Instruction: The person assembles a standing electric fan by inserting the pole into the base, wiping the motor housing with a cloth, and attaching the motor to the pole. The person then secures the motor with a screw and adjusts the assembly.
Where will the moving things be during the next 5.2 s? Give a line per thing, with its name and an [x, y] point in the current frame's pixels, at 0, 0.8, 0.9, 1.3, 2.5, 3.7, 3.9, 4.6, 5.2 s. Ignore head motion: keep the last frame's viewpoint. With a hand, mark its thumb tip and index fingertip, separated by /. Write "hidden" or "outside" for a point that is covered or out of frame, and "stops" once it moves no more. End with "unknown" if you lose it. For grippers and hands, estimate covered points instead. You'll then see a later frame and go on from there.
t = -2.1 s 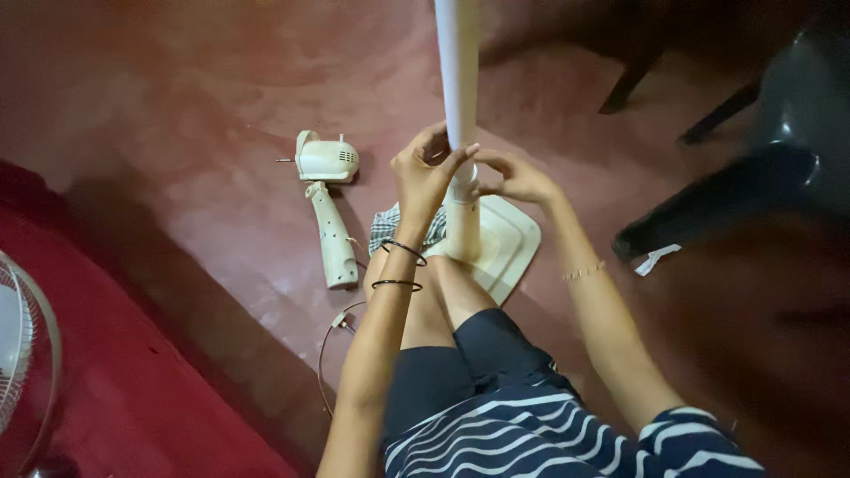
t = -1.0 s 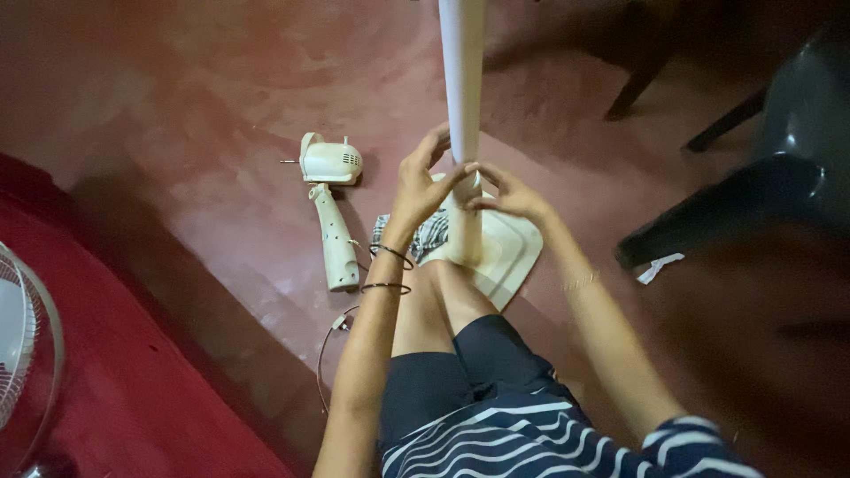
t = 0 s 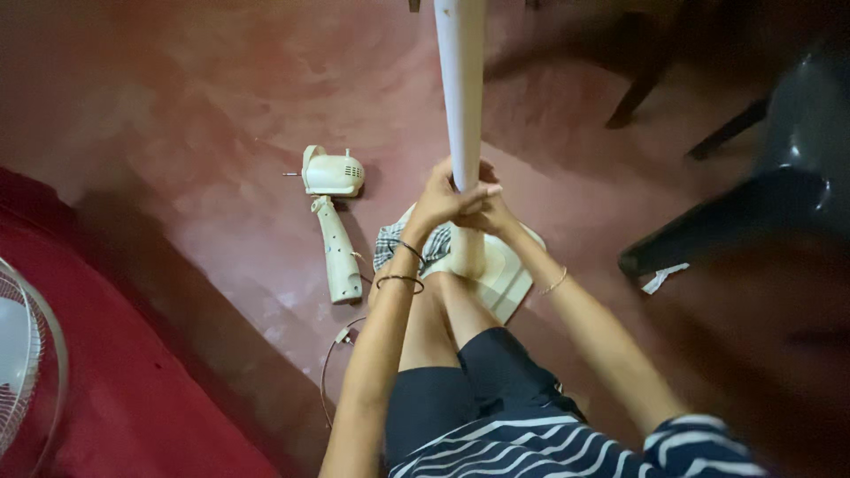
cream fan stand with white pole: [466, 183] [470, 198] [474, 206] [482, 207] [485, 200] [486, 192] [485, 194] [487, 204] [450, 243]
power plug with brown cord: [343, 336] [343, 336] [343, 336] [343, 336] [343, 336] [343, 336] [343, 336] [343, 336] [360, 346]
left hand: [497, 188]/[488, 164] [494, 210]/[481, 173] [504, 218]/[468, 179] [505, 203]/[483, 187] [512, 197]/[490, 180] [514, 186]/[491, 175] [514, 192]/[494, 184] [497, 213]/[484, 193] [365, 332]/[354, 332]
right hand: [450, 216]/[452, 186] [459, 214]/[481, 181] [482, 223]/[509, 176] [456, 148]/[478, 167] [457, 154]/[479, 160] [460, 149]/[479, 151] [464, 152]/[480, 157] [470, 184]/[485, 158] [389, 297]/[384, 284]

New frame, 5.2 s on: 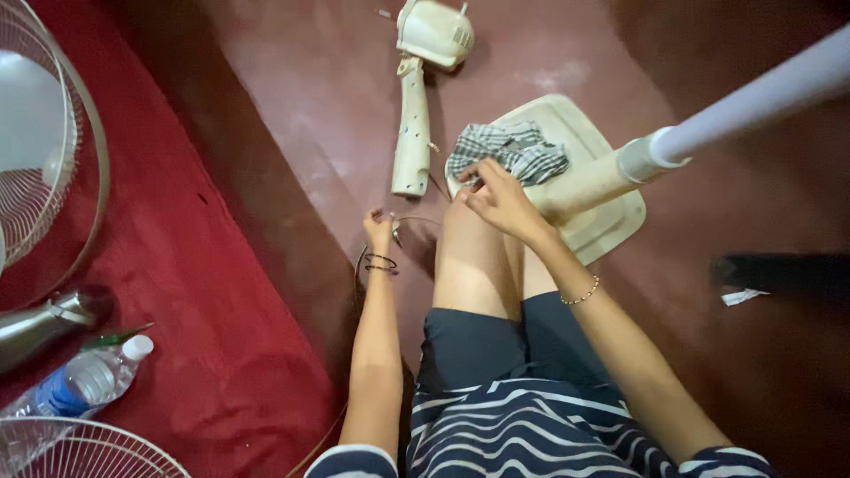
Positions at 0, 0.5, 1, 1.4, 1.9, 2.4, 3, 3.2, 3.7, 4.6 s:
cream fan motor housing with neck: [414, 90] [414, 90] [414, 90] [414, 90] [414, 90] [412, 97] [415, 98] [420, 106] [429, 110] [452, 124]
checkered cloth: [510, 151] [510, 151] [510, 151] [510, 151] [504, 154] [487, 162] [497, 160] [494, 162] [579, 264] [475, 272]
power plug with brown cord: [394, 226] [376, 216] [364, 210] [359, 200] stops
left hand: [394, 204]/[380, 199] [384, 219]/[377, 215] [370, 212]/[371, 205] [385, 168]/[367, 156] [493, 163]/[498, 149] [431, 167]/[395, 155] [434, 167]/[400, 162] [434, 172]/[402, 166] [441, 165]/[415, 169] [455, 165]/[444, 175]
right hand: [464, 197]/[463, 177] [473, 186]/[476, 172] [482, 192]/[488, 182] [488, 188]/[492, 178] [502, 181]/[509, 153] [503, 174]/[514, 143] [496, 171]/[513, 160] [489, 173]/[508, 160] [606, 271]/[620, 259] [487, 230]/[487, 219]

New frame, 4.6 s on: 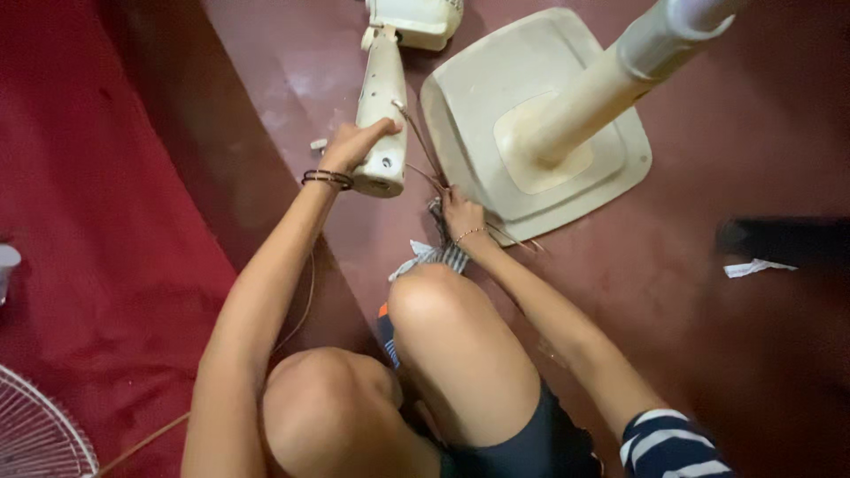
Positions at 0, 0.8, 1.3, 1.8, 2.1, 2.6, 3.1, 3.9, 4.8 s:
cream fan stand with white pole: [604, 86] [604, 86] [607, 71] [675, 41] [600, 211] stops
cream fan motor housing with neck: [384, 80] [388, 89] [392, 79] [384, 67] [387, 76] [381, 95] [365, 92] [355, 109] [354, 109]
checkered cloth: [438, 252] [406, 247] [705, 58] [664, 104] [595, 159] [374, 206] [407, 169] [466, 184] [385, 254]
left hand: [392, 132]/[385, 144] [393, 134]/[382, 145] [393, 131]/[381, 142] [380, 123]/[371, 134] [391, 124]/[389, 139] [381, 87]/[420, 99] [377, 98]/[403, 101] [331, 88]/[383, 79] [324, 87]/[368, 75]
right hand: [450, 206]/[451, 194] [419, 238]/[416, 233] [555, 91]/[642, 63] [655, 66]/[698, 29] [606, 138]/[640, 128] [382, 194]/[390, 133] [439, 147]/[453, 109] [472, 145]/[495, 130] [413, 233]/[401, 212]

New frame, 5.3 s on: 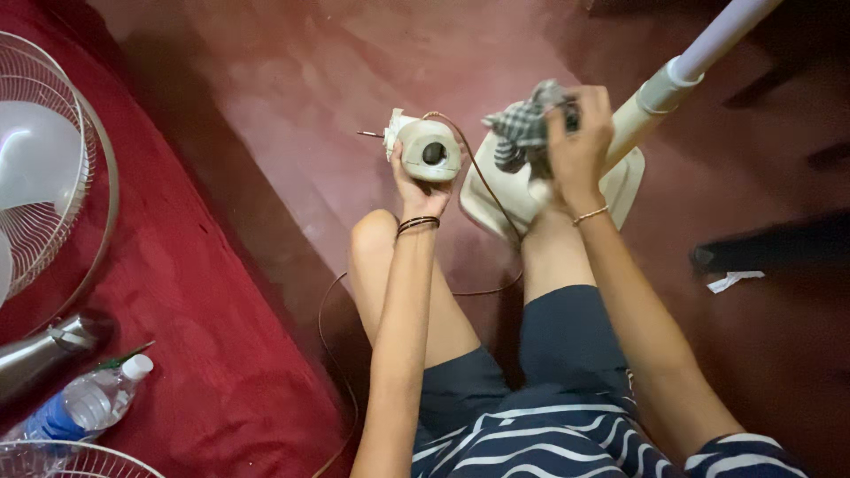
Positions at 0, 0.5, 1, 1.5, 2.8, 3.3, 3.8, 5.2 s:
checkered cloth: [529, 127] [466, 140] [504, 195] [510, 151] [480, 191] [470, 271] stops
left hand: [394, 141]/[426, 128] [401, 146]/[436, 138] [383, 129]/[410, 119] [385, 126]/[417, 118] [381, 144]/[412, 132] [385, 147]/[418, 132] [388, 148]/[420, 137] [406, 146]/[427, 144]
right hand: [551, 103]/[563, 94] [451, 190]/[436, 164] [519, 167]/[525, 145] [517, 119]/[543, 99] [513, 193]/[513, 171] [457, 179]/[479, 146] [433, 163]/[439, 131] [452, 266]/[452, 252]

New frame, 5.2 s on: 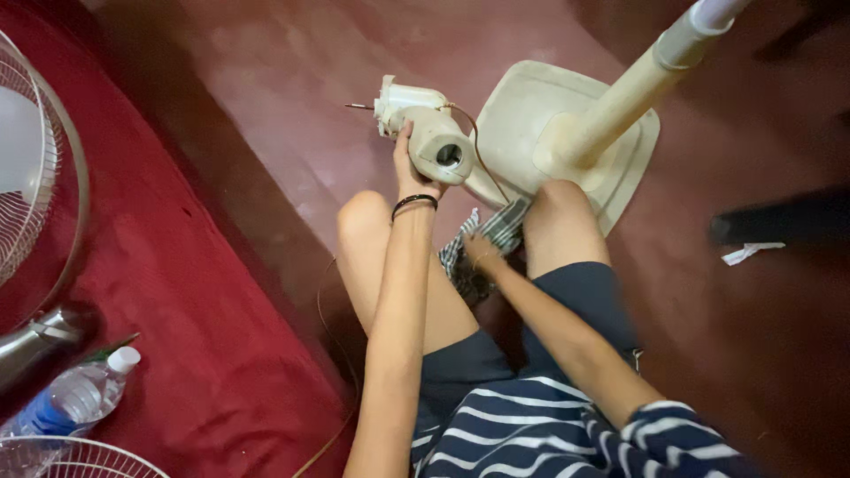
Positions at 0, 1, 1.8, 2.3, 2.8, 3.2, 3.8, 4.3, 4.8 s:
cream fan motor housing with neck: [430, 133] [420, 133] [419, 133] [423, 138] [418, 130] [416, 135] [417, 128] [410, 125] [410, 122]
checkered cloth: [483, 246] [449, 168] [453, 198] [481, 174] [460, 187] [457, 180] [458, 184] [451, 203] [454, 214]
left hand: [406, 124]/[430, 120] [396, 131]/[423, 122] [392, 133]/[419, 121] [387, 131]/[414, 113] [386, 132]/[418, 115] [386, 132]/[419, 112] [389, 127]/[419, 112] stops
right hand: [464, 248]/[463, 233] [442, 187]/[420, 166] [455, 183]/[422, 166] [511, 132]/[495, 108] [437, 135]/[440, 118] [441, 134]/[443, 119] [448, 126]/[454, 117] [419, 146]/[411, 125] [441, 155]/[438, 129]

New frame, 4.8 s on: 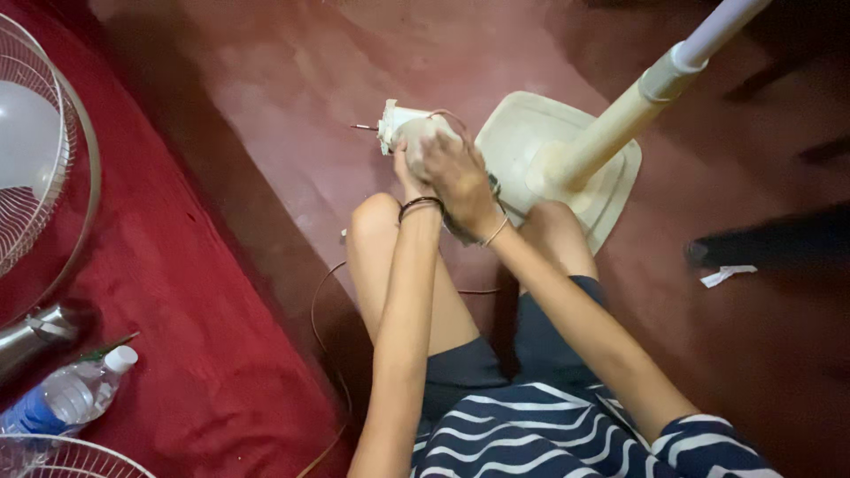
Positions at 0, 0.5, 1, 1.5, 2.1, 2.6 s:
cream fan motor housing with neck: [417, 135] [431, 150] [436, 162] [427, 138] [517, 134] [578, 151]
checkered cloth: [460, 223] [459, 253] stops
left hand: [400, 141]/[428, 129] [417, 145]/[437, 144] [444, 168]/[452, 173] [456, 199]/[438, 183] [490, 150]/[479, 106] [636, 156]/[621, 99]
right hand: [448, 168]/[447, 143] [494, 169]/[493, 166] [417, 147]/[440, 156] [427, 159]/[429, 156] [519, 249]/[526, 160] [592, 322]/[589, 175]

